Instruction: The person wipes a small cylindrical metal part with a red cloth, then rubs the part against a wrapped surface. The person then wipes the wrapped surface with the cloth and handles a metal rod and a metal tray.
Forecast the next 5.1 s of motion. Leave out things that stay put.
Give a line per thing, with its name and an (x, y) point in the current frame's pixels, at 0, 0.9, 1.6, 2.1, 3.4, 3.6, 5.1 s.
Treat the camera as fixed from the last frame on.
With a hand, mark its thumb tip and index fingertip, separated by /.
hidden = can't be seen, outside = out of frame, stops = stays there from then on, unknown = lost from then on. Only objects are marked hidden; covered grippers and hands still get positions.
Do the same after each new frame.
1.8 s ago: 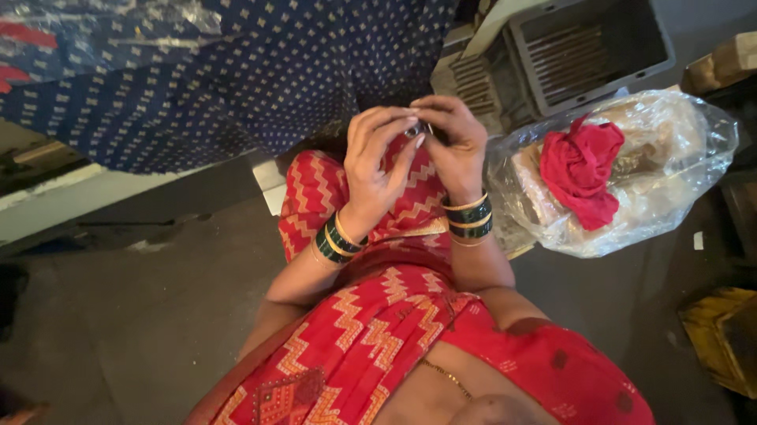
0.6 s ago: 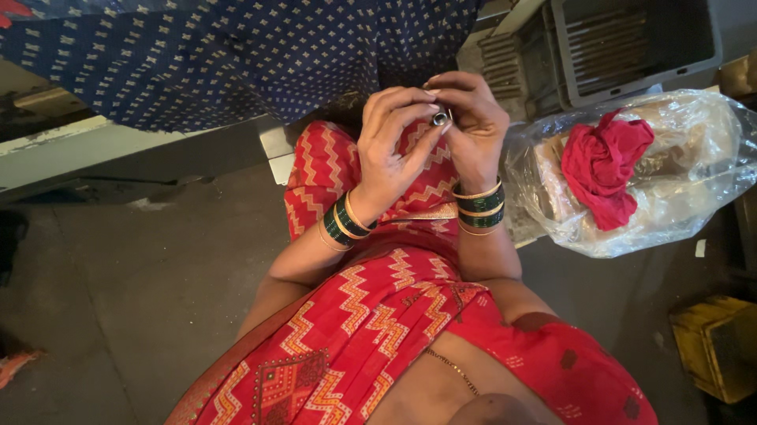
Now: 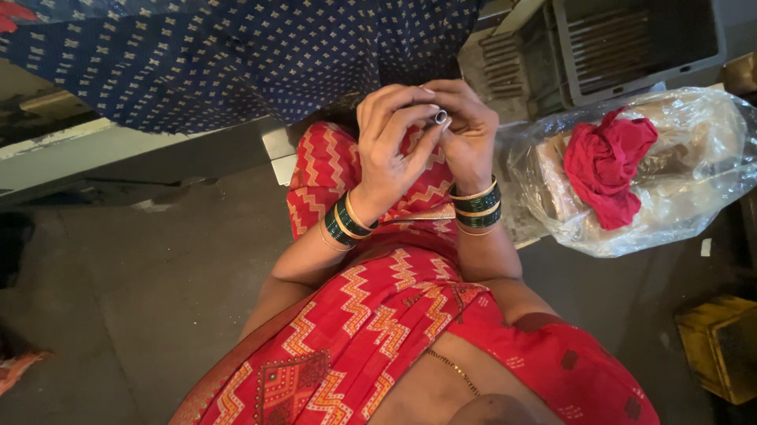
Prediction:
small cylindrical metal tube: (439, 118) (423, 114) (431, 105) (428, 87) (430, 85) (431, 84) (438, 83)
left hand: (441, 122)/(431, 111) (431, 120)/(418, 105) (433, 110)/(420, 96) (435, 93)/(423, 81) (436, 92)/(423, 77) (435, 91)/(423, 77) (426, 91)/(426, 80)
right hand: (429, 117)/(424, 95) (421, 121)/(420, 103) (424, 112)/(427, 91) (429, 92)/(427, 73) stops

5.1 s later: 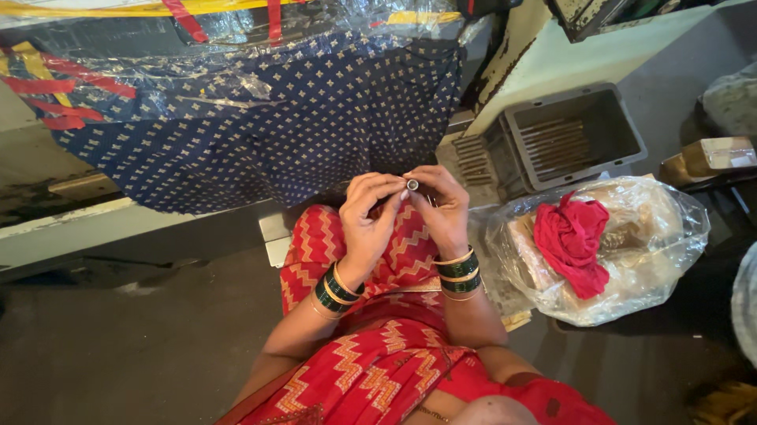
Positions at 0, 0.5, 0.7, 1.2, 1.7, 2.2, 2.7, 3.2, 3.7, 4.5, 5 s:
small cylindrical metal tube: (413, 185) (414, 187) (412, 187) (403, 190) (402, 192) (396, 196) stops
left hand: (402, 192)/(402, 184) (398, 189)/(397, 187) (396, 190)/(398, 191) (391, 195)/(386, 187) (388, 194)/(385, 189) (401, 201)/(390, 187) (399, 200)/(390, 185) (393, 199)/(389, 173) (385, 194)/(386, 179) (399, 201)/(395, 184) (387, 196)/(392, 184)
right hand: (409, 193)/(408, 176) (406, 193)/(409, 177) (406, 194)/(407, 178) (399, 199)/(399, 181) (397, 200)/(396, 182) stops

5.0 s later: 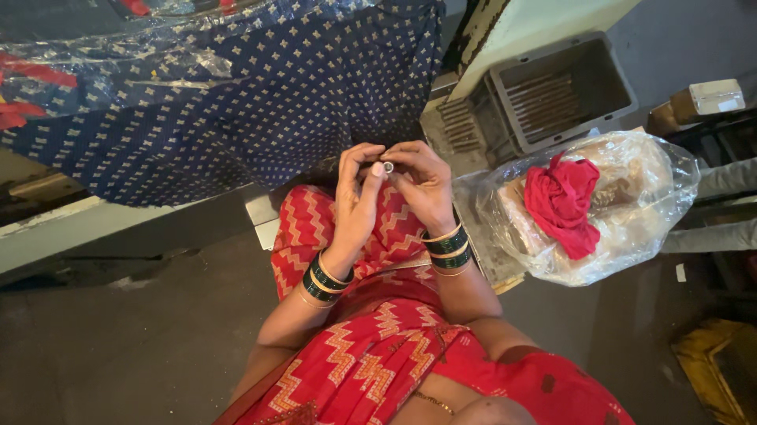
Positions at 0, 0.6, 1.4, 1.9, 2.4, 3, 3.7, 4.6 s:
small cylindrical metal tube: (388, 168) (404, 153) (436, 6) outside outside outside outside outside
right hand: (388, 174)/(387, 157) (394, 162)/(399, 144) (408, 0)/outside outside outside outside outside outside

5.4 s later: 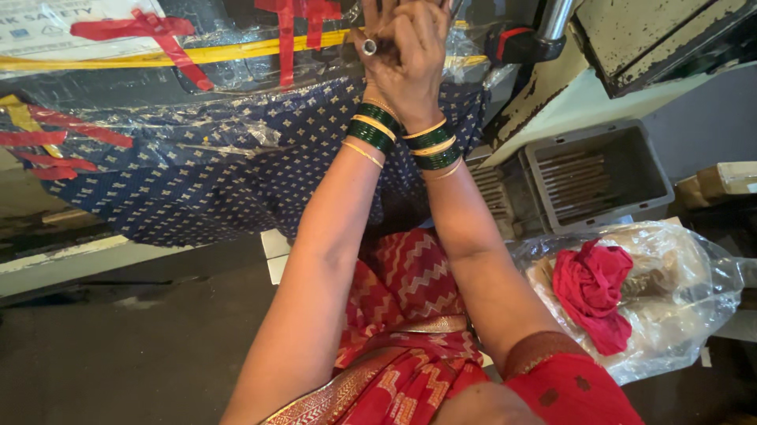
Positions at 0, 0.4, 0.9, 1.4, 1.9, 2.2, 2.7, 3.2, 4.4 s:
small cylindrical metal tube: (369, 46) (378, 46) (384, 43) (392, 49) (389, 51) (388, 44) (398, 44) (383, 43) (373, 45)
left hand: (425, 28)/outside (415, 31)/outside (395, 23)/(416, 8) (378, 13)/(406, 16) (371, 9)/outside outside (377, 2)/outside (371, 13)/outside (409, 45)/(428, 1)
right hand: (353, 39)/(386, 36) (355, 38)/(390, 38) (357, 35)/(391, 34) (370, 33)/(396, 30) (365, 37)/(394, 32) (366, 35)/(392, 27) (369, 32)/(393, 25) (367, 36)/(386, 23) (353, 38)/(374, 25)

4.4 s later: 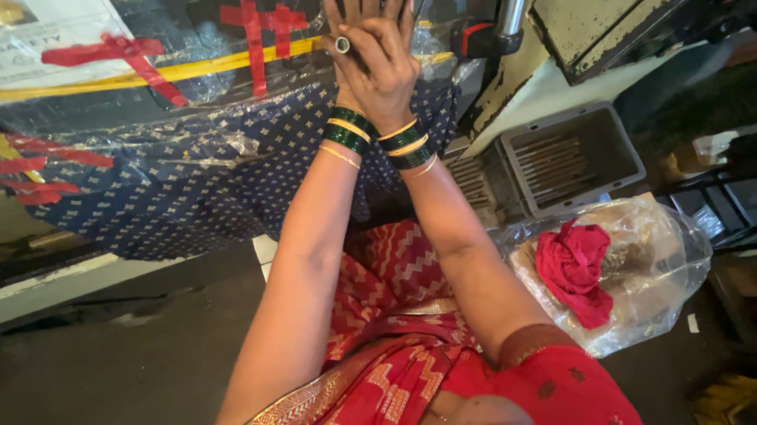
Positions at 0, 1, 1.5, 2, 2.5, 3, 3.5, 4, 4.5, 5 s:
small cylindrical metal tube: (347, 48) (371, 29) (371, 27) (364, 34) (367, 33) (367, 34) (368, 31) (371, 40) stops
left hand: (382, 45)/(396, 2) (406, 6)/outside outside unknown
right hand: (327, 42)/(346, 29) (344, 31)/(367, 26) (346, 30)/(366, 19) (341, 36)/(359, 23) (341, 34)/(360, 24) (340, 37)/(361, 26) (342, 35)/(361, 23) (341, 39)/(365, 28) stops

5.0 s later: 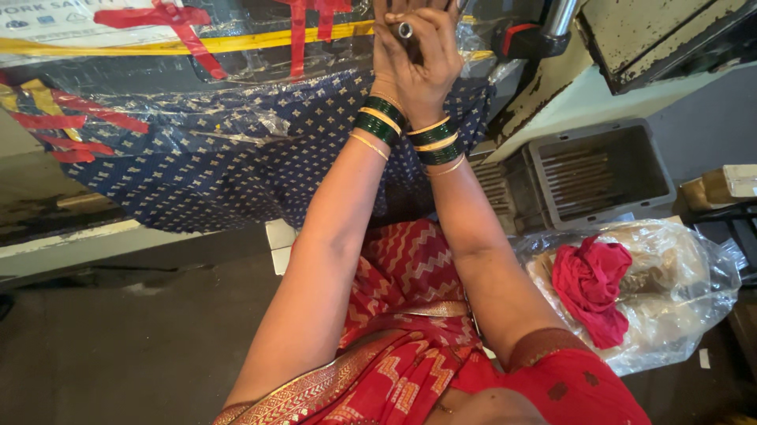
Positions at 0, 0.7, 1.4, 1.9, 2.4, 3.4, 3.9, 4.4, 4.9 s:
small cylindrical metal tube: (407, 37) (404, 30) (409, 31) (417, 30) (416, 35) (395, 34) (502, 199) (491, 196) hidden
right hand: (380, 31)/(400, 19) (376, 27)/(397, 14) (382, 27)/(401, 12) (390, 25)/(410, 16) (393, 28)/(410, 13) (397, 32)/(398, 12) (477, 177)/(464, 165) (488, 202)/(499, 191) (492, 208)/(495, 208)

